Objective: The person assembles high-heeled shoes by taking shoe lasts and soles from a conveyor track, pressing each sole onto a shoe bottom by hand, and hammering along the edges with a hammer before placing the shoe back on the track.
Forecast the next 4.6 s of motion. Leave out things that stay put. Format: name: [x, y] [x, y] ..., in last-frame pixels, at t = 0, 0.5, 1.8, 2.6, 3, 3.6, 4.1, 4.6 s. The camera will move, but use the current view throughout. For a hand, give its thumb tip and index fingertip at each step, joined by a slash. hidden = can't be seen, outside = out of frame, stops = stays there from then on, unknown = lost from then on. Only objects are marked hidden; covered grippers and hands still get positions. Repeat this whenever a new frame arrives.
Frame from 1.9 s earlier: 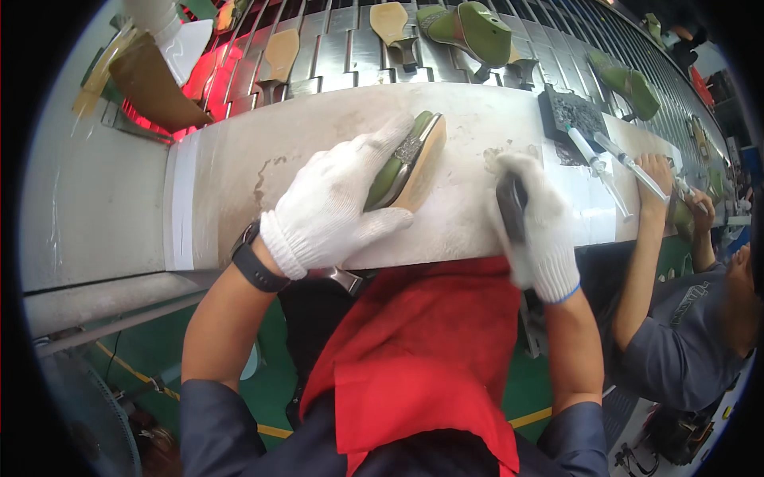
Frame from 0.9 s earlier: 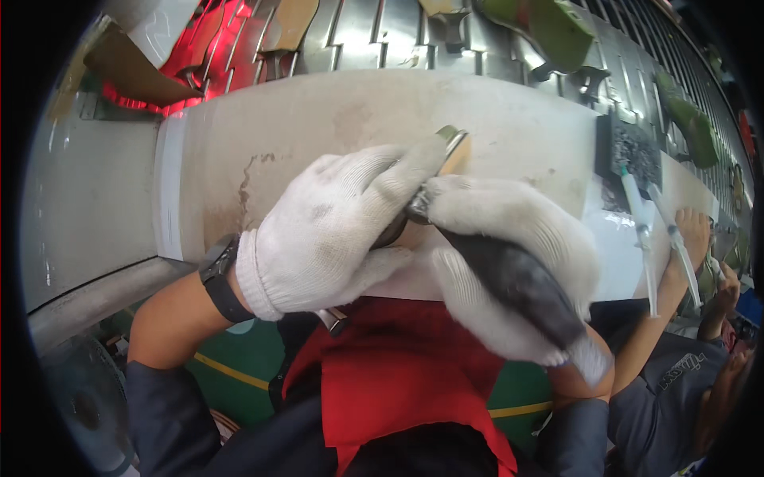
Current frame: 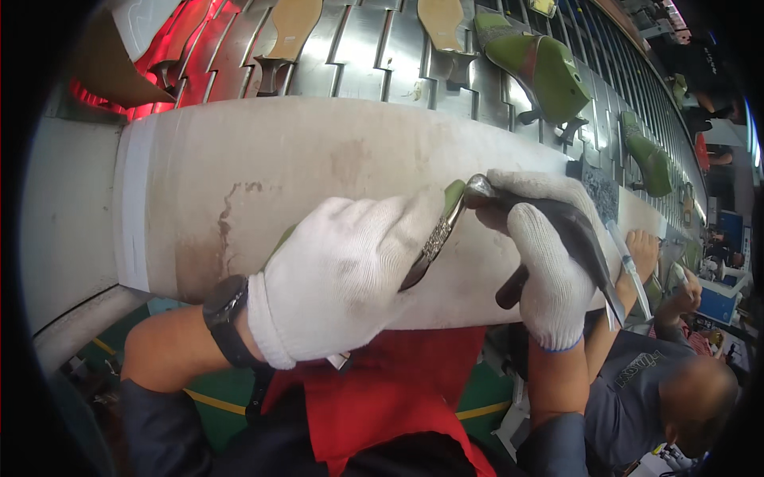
silver high-heeled shoe on green last: [420, 250] [427, 250] [374, 254] [376, 360] [322, 375] [270, 288] [269, 280] [270, 271]
black cobbler's hammer: [555, 227] [464, 361] [435, 368] [526, 290] outside [406, 393] [394, 368] [385, 415]
left hand: [392, 287]/[432, 199] [401, 290]/[437, 194] [376, 271]/[394, 196] [420, 359]/[518, 278] [421, 369]/[509, 378] [312, 324]/[292, 319] [313, 324]/[296, 319] [313, 322]/[302, 319]
right hand: [511, 214]/[508, 181] [426, 330]/[431, 305] [387, 345]/[386, 315] [493, 272]/[485, 239] outside/[533, 473] [372, 385]/[365, 356] [379, 365]/[366, 331] [360, 412]/[346, 387]

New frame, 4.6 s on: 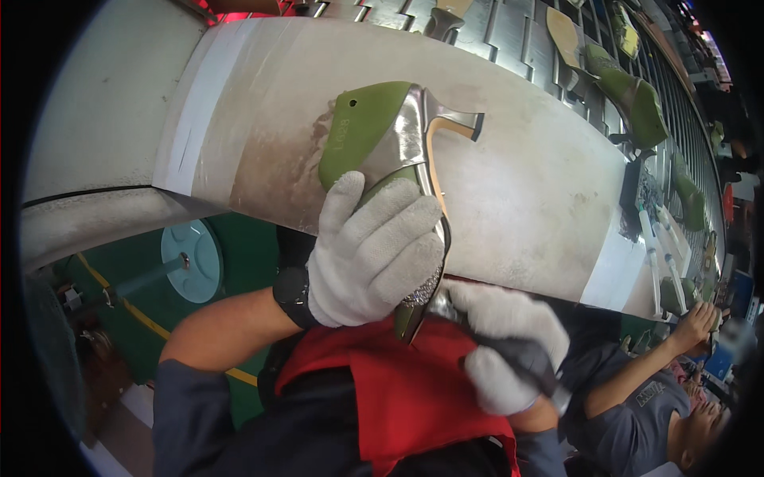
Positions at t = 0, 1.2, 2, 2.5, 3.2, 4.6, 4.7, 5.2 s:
silver high-heeled shoe on green last: [394, 185] [400, 182] [387, 180] [396, 199] [409, 201] outside outside outside
black cobbler's hammer: [507, 348] [531, 311] [502, 131] [500, 114] [556, 252] [559, 190] stops
tan sole with heel: [566, 45] [566, 45] [566, 45] [566, 45] [566, 45] [566, 45] [566, 45] [584, 40]
left hand: [419, 252]/[428, 238] [418, 246]/[426, 239] [389, 253]/[407, 209] [392, 237]/[398, 102] [403, 242]/[473, 180] [415, 72]/[408, 46] [439, 105]/[431, 72] [471, 122]/[474, 93]
right hand: [470, 350]/[476, 314] [490, 312]/[500, 261] [522, 92]/[484, 91] [504, 65]/[484, 94] [577, 217]/[550, 213] outside outside [588, 46]/[595, 50]

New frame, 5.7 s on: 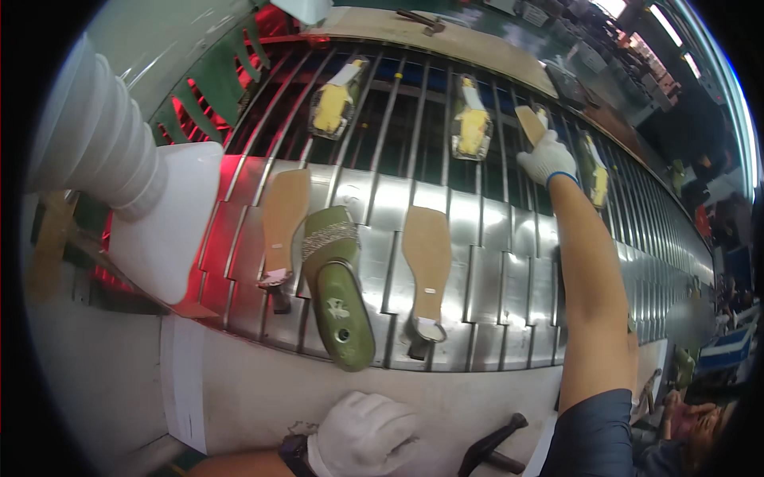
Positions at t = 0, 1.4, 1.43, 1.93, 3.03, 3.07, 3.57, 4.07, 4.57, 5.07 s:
silver shoe upper on green last: [543, 119] [292, 311] [292, 314] [281, 331] [402, 332] [405, 330] [421, 374] [422, 380] [442, 404] [361, 395]
tan sole with heel: [532, 129] [407, 427] [410, 431] [418, 419] outside outside outside outside outside outside
left hand: [416, 437]/[415, 420] [246, 448]/[255, 413] [247, 452]/[256, 416] outside/[246, 423] outside outside outside unknown
right hand: [523, 152]/[550, 140] [410, 470]/[395, 456] [410, 474]/[391, 468] outside/[414, 474] outside outside outside outside outside outside

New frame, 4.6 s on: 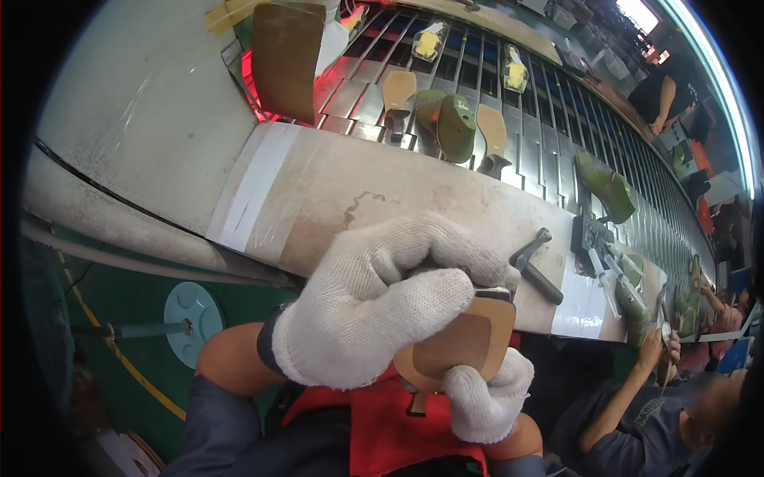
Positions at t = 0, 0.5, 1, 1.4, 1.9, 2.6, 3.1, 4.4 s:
silver shoe upper on green last: [477, 296] [401, 277] [452, 228] [452, 207] [376, 262] [339, 261] [324, 249] [340, 269]
tan sole with heel: [456, 348] [434, 357] [497, 265] [485, 273] [362, 325] [302, 294] [286, 271] [349, 292]
left hand: [448, 278]/[483, 277] [458, 273]/[453, 248] [468, 238]/[486, 182] [439, 215]/[479, 204] [328, 194]/[391, 214] [299, 224]/[306, 192] [256, 188]/[271, 179] [338, 180]/[387, 210]
right hand: [439, 366]/[425, 362] [396, 380]/[399, 374] [508, 284]/[481, 247] [489, 307]/[463, 269] [386, 365]/[370, 345] [328, 326]/[345, 314] [325, 301]/[347, 297] [390, 313]/[412, 276]

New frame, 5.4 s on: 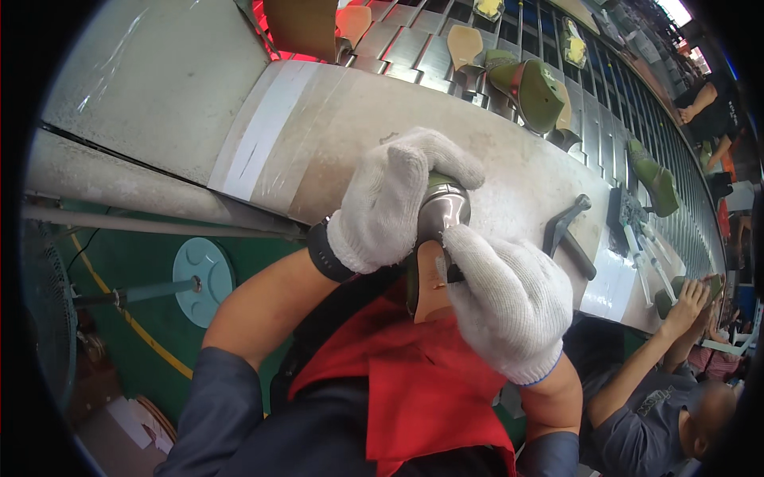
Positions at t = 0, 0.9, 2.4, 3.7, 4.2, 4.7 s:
silver shoe upper on green last: [432, 227] [444, 233] [450, 238] [433, 182] [450, 182] [467, 186]
tan sole with heel: [432, 277] [469, 247] [479, 242] [420, 224] [446, 216] [493, 204]
left hand: [405, 153]/[465, 177] [509, 141]/[518, 136] [500, 170]/[517, 134] [405, 217]/[402, 185] [431, 213]/[434, 143] [475, 214]/[489, 135]
right hand: [462, 274]/[455, 221] [483, 201]/[475, 196] [461, 233]/[477, 204] [450, 214]/[456, 190] [481, 204]/[477, 148] [564, 246]/[583, 229]

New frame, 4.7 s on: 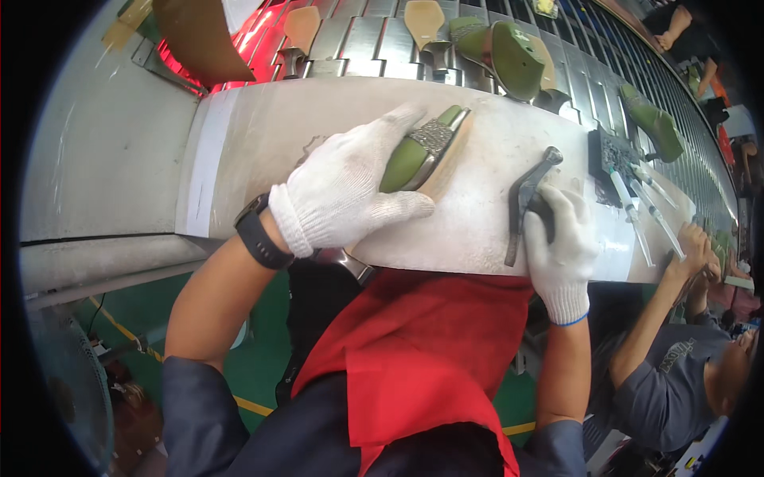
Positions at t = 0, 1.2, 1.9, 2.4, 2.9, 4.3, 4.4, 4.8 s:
black cobbler's hammer: [528, 200] [531, 192] [524, 123] [510, 211] [511, 222] [481, 143] [477, 209] [477, 170]
silver shoe upper on green last: [400, 169] [415, 169] [396, 171] [376, 170] [375, 169] [366, 169] [357, 170] [347, 166]
tan sole with heel: [434, 181] [426, 180] [411, 177] [408, 175] [406, 177] [391, 179] [389, 175] [380, 176]
left hand: [416, 197]/[413, 109] [409, 199]/[436, 108] [389, 193]/[428, 114] [385, 202]/[414, 118] [377, 204]/[400, 112] [368, 193]/[396, 124] [366, 196]/[391, 124] [359, 207]/[381, 122]
right hand: [539, 209]/[557, 185] [501, 211]/[490, 169] [494, 190]/[463, 156] [459, 223]/[457, 171] [472, 223]/[483, 178] [444, 172]/[438, 167] [450, 205]/[450, 170] [462, 162]/[438, 147]

